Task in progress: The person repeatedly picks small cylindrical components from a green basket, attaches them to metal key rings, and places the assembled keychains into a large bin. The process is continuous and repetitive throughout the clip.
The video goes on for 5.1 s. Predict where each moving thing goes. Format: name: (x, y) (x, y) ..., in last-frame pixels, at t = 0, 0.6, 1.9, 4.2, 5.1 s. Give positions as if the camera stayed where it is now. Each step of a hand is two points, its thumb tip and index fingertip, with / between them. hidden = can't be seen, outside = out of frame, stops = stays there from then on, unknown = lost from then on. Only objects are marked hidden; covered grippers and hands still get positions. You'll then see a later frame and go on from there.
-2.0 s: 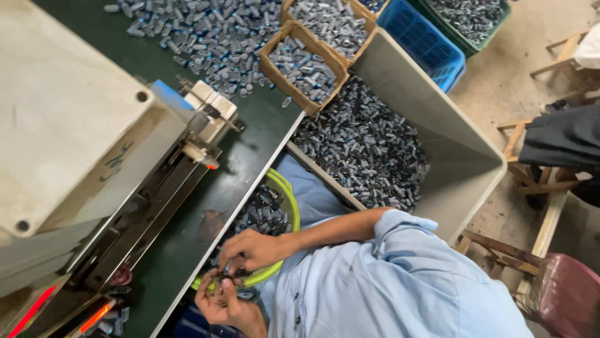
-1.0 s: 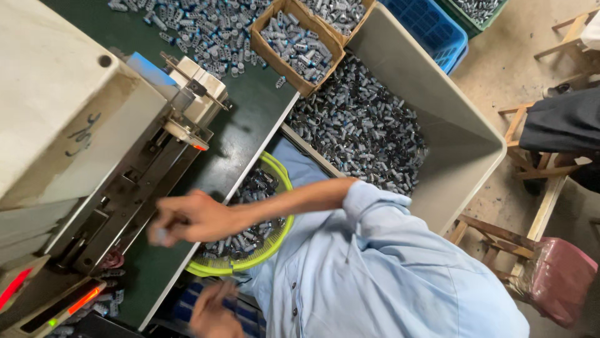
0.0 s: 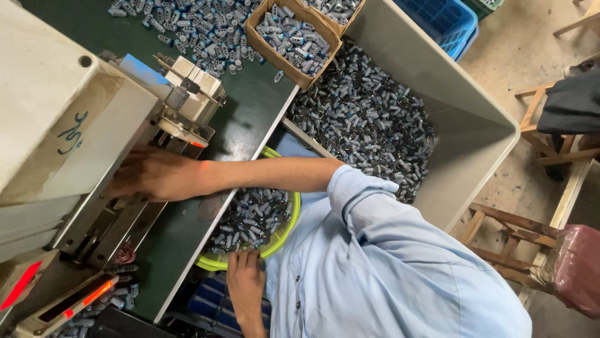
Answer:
left hand: (256, 264)/(255, 252) (233, 251)/(225, 249) (223, 246)/(234, 244) (265, 205)/(260, 203) (258, 220)/(247, 217)
right hand: (140, 195)/(102, 191) (239, 238)/(230, 245) (191, 190)/(187, 190) (191, 178)/(180, 181) (270, 194)/(261, 202)

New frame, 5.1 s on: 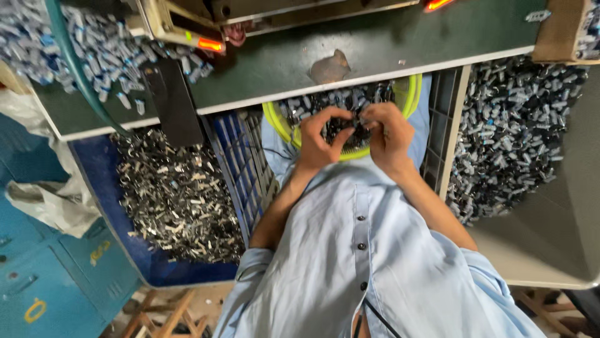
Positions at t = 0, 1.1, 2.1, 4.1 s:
small grey and blue cylindrical component: (362, 118) (379, 110) hidden hidden
left hand: (352, 130)/(347, 117) (317, 128)/(320, 125) (329, 137)/(332, 129) (348, 125)/(345, 118)
right hand: (379, 118)/(370, 117) (374, 121)/(387, 107) (541, 48)/outside (360, 67)/(354, 62)

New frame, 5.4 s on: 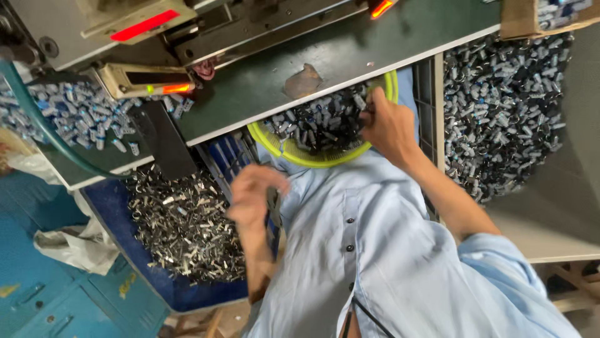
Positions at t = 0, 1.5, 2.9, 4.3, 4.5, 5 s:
small grey and blue cylindrical component: hidden hidden hidden (300, 20) outside hidden
left hand: (263, 186)/(280, 180) (314, 145)/(312, 143) (264, 141)/(272, 150) (299, 144)/(307, 149) (296, 146)/(305, 150) (279, 151)/(295, 151)
right hand: (366, 118)/(368, 98) (366, 114)/(373, 101) (284, 151)/(278, 138) (314, 18)/(316, 18) outside (305, 93)/(296, 81)

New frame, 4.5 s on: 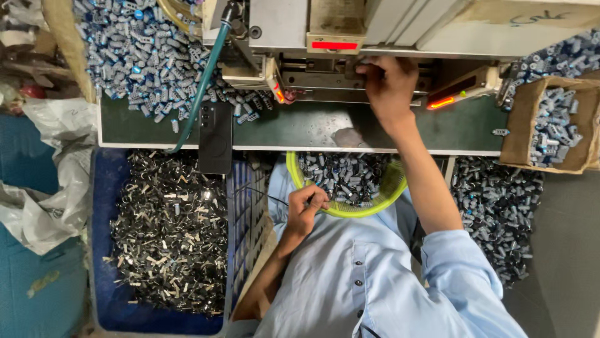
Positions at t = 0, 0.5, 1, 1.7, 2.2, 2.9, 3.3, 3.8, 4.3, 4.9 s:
small grey and blue cylindrical component: hidden hidden (346, 177) (365, 148) hidden hidden hidden hidden hidden hidden
left hand: (322, 193)/(325, 200) (310, 190)/(319, 197) (338, 183)/(335, 174) (322, 184)/(329, 194) (319, 181)/(322, 184) (344, 176)/(337, 169) (336, 187)/(332, 184) (171, 229)/(176, 209) (332, 200)/(330, 195) (341, 190)/(339, 182)
right hand: (370, 65)/(369, 61) (355, 152)/(354, 140) (353, 181)/(349, 173) (372, 149)/(381, 145) (374, 98)/(366, 77) (358, 172)/(357, 169) (345, 182)/(357, 171) unknown

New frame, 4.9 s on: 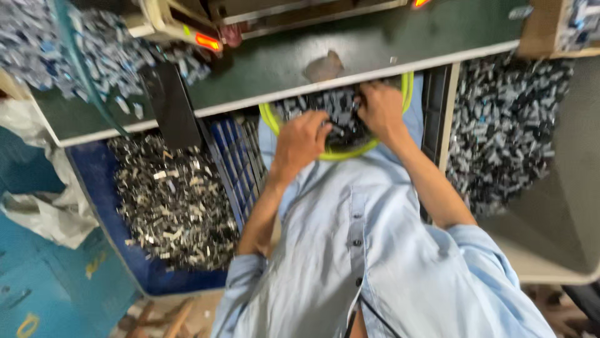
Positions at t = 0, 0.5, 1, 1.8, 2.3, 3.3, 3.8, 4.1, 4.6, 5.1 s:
small grey and blue cylindrical component: hidden hidden hidden hidden hidden hidden (311, 114) (318, 90) hidden hidden
left hand: (329, 127)/(325, 118) (331, 125)/(322, 123) (334, 131)/(330, 126) (283, 128)/(300, 135) (294, 110)/(296, 123) (301, 110)/(297, 104) (305, 127)/(305, 120) (231, 190)/(249, 175) (194, 221)/(226, 227) (182, 232)/(197, 228)
right hand: (361, 101)/(361, 94) (343, 125)/(344, 121) (347, 124)/(360, 116) outside outside (315, 113)/(309, 107) (306, 121)/(317, 103) (315, 96)/(333, 76) outside (344, 34)/(329, 21)

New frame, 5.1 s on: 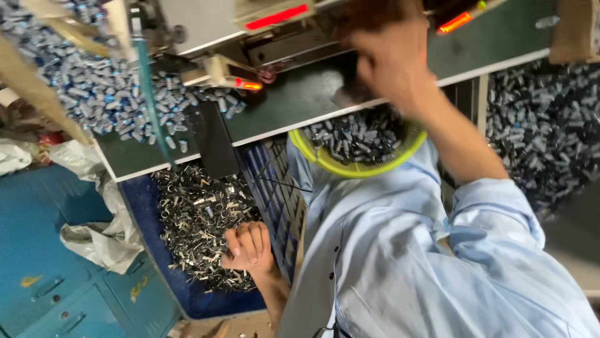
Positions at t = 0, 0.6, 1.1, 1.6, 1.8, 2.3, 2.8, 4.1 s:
small grey and blue cylindrical component: hidden hidden (356, 139) (364, 125) (384, 68) hidden hidden hidden
small grey and blue cylindrical component: hidden hidden hidden hidden hidden hidden (338, 129) (373, 104)
left hand: (225, 258)/(238, 254) (282, 236)/(294, 227) (353, 143)/(349, 137) (350, 138)/(346, 134) (338, 137)/(333, 136) (335, 135)/(336, 130) (331, 133)/(339, 139) (283, 217)/(295, 208)
right hand: (368, 63)/(353, 54) (324, 133)/(325, 119) (374, 140)/(365, 138) (371, 117)/(376, 106) (388, 63)/(402, 51) outside (341, 129)/(343, 117) (372, 94)/(381, 87)

